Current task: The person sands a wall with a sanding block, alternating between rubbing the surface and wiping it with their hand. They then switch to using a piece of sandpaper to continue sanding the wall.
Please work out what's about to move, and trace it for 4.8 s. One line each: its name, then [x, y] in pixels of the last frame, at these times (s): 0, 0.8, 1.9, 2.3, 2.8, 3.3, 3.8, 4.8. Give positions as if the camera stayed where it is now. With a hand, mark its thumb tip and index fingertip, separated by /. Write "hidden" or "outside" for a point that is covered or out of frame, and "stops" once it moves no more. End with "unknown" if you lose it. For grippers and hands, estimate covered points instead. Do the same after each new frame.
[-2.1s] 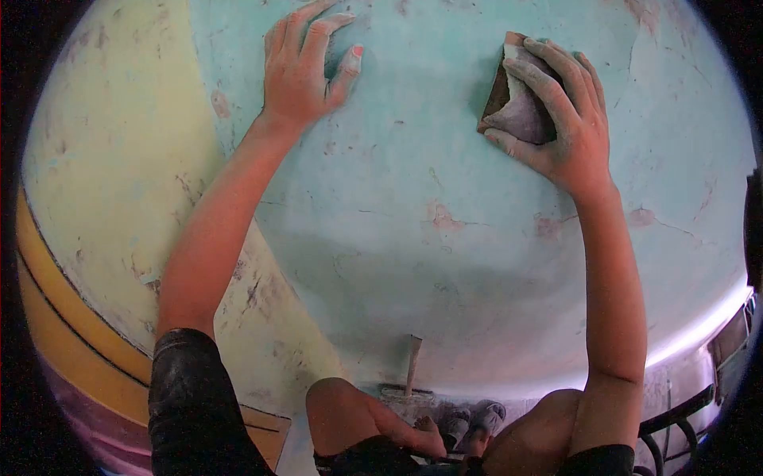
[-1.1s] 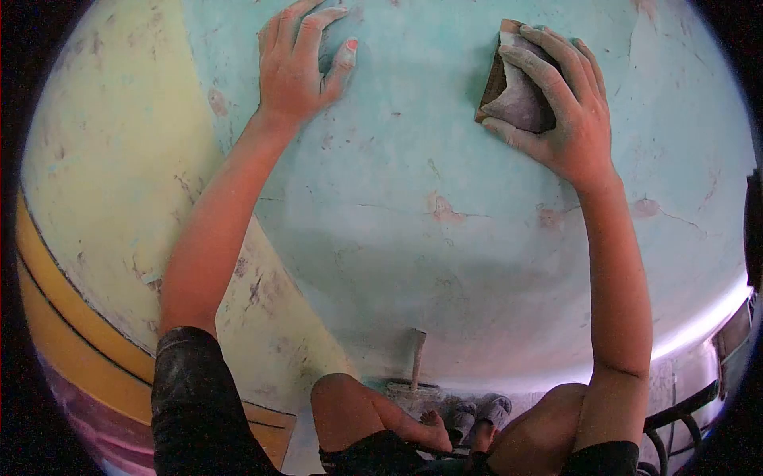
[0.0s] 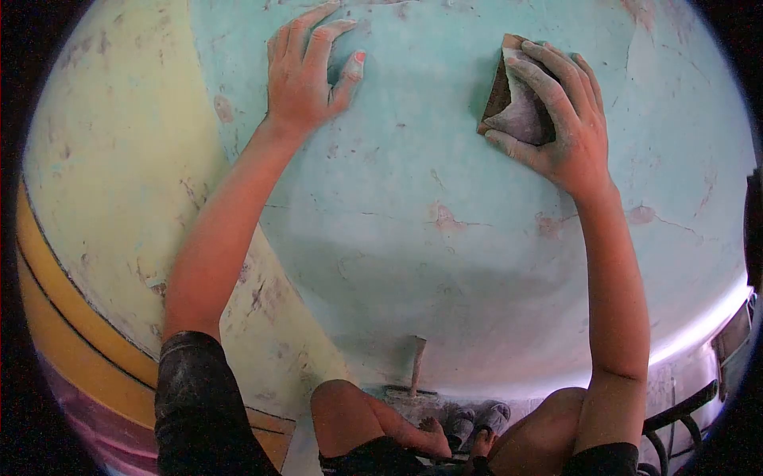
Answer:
sanding block covered with gray sandpaper: [520, 95] [525, 94] [524, 95] [522, 94] [521, 102] [480, 58] [464, 132] [572, 163]

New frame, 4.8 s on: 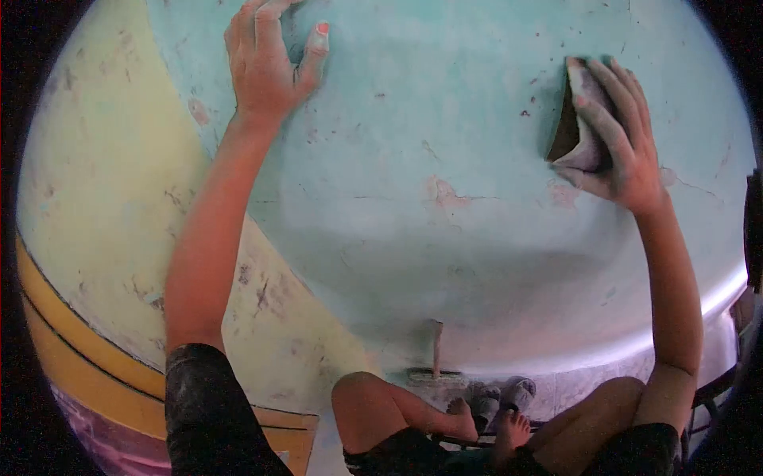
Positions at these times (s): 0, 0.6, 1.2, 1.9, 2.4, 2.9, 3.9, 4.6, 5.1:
sanding block covered with gray sandpaper: [582, 119] [585, 122] [581, 119] [580, 119] [582, 119] [587, 117] [388, 51] outside [402, 118]
left hand: [316, 24]/outside [314, 22]/outside [316, 22]/outside [319, 24]/outside [307, 30]/outside [298, 41]/[298, 8] unknown
right hand: [567, 162]/[573, 94] [566, 168]/[578, 92] [561, 166]/[573, 81] [563, 163]/[577, 84] [567, 167]/[578, 86] [568, 166]/[580, 87] [377, 90]/[357, 21] [410, 19]/outside [412, 144]/[364, 84]

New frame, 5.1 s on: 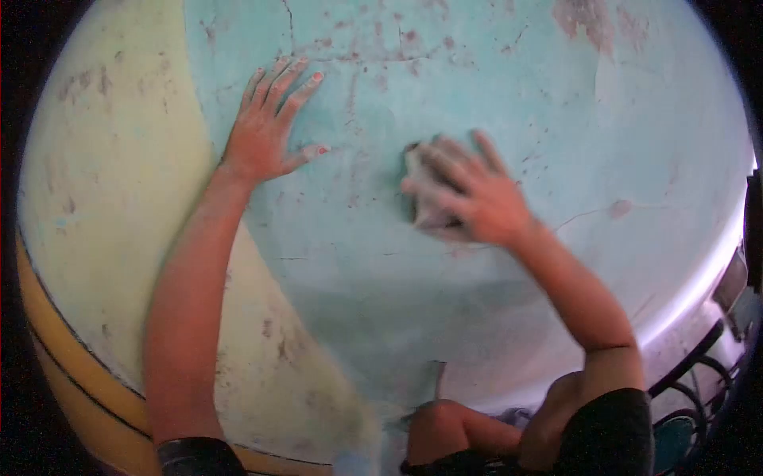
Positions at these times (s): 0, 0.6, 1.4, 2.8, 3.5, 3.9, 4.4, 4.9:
sanding block covered with gray sandpaper: [436, 190] [510, 134] [507, 145] stops
right hand: [437, 210]/[416, 164] [490, 164]/[512, 99] [488, 177]/[501, 118] [487, 176]/[502, 118] [492, 177]/[506, 114] [488, 176]/[503, 117] stops

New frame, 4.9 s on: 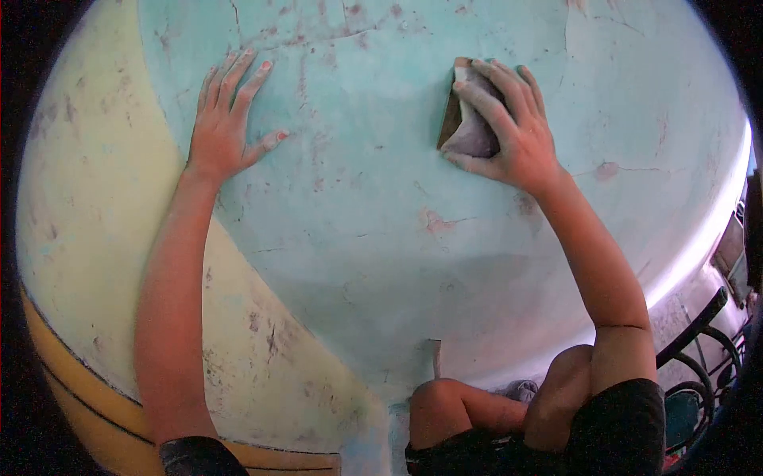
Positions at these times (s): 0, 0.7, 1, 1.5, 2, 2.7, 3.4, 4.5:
sanding block covered with gray sandpaper: [471, 111] [434, 94] [440, 95] [451, 113] [450, 111] [485, 64] [497, 89] [570, 115]
right hand: [455, 149]/[460, 84] [421, 132]/[422, 63] [426, 140]/[425, 61] [433, 159]/[426, 84] [432, 161]/[426, 84] [453, 99]/[483, 22] [475, 120]/[499, 50] [551, 138]/[573, 80]

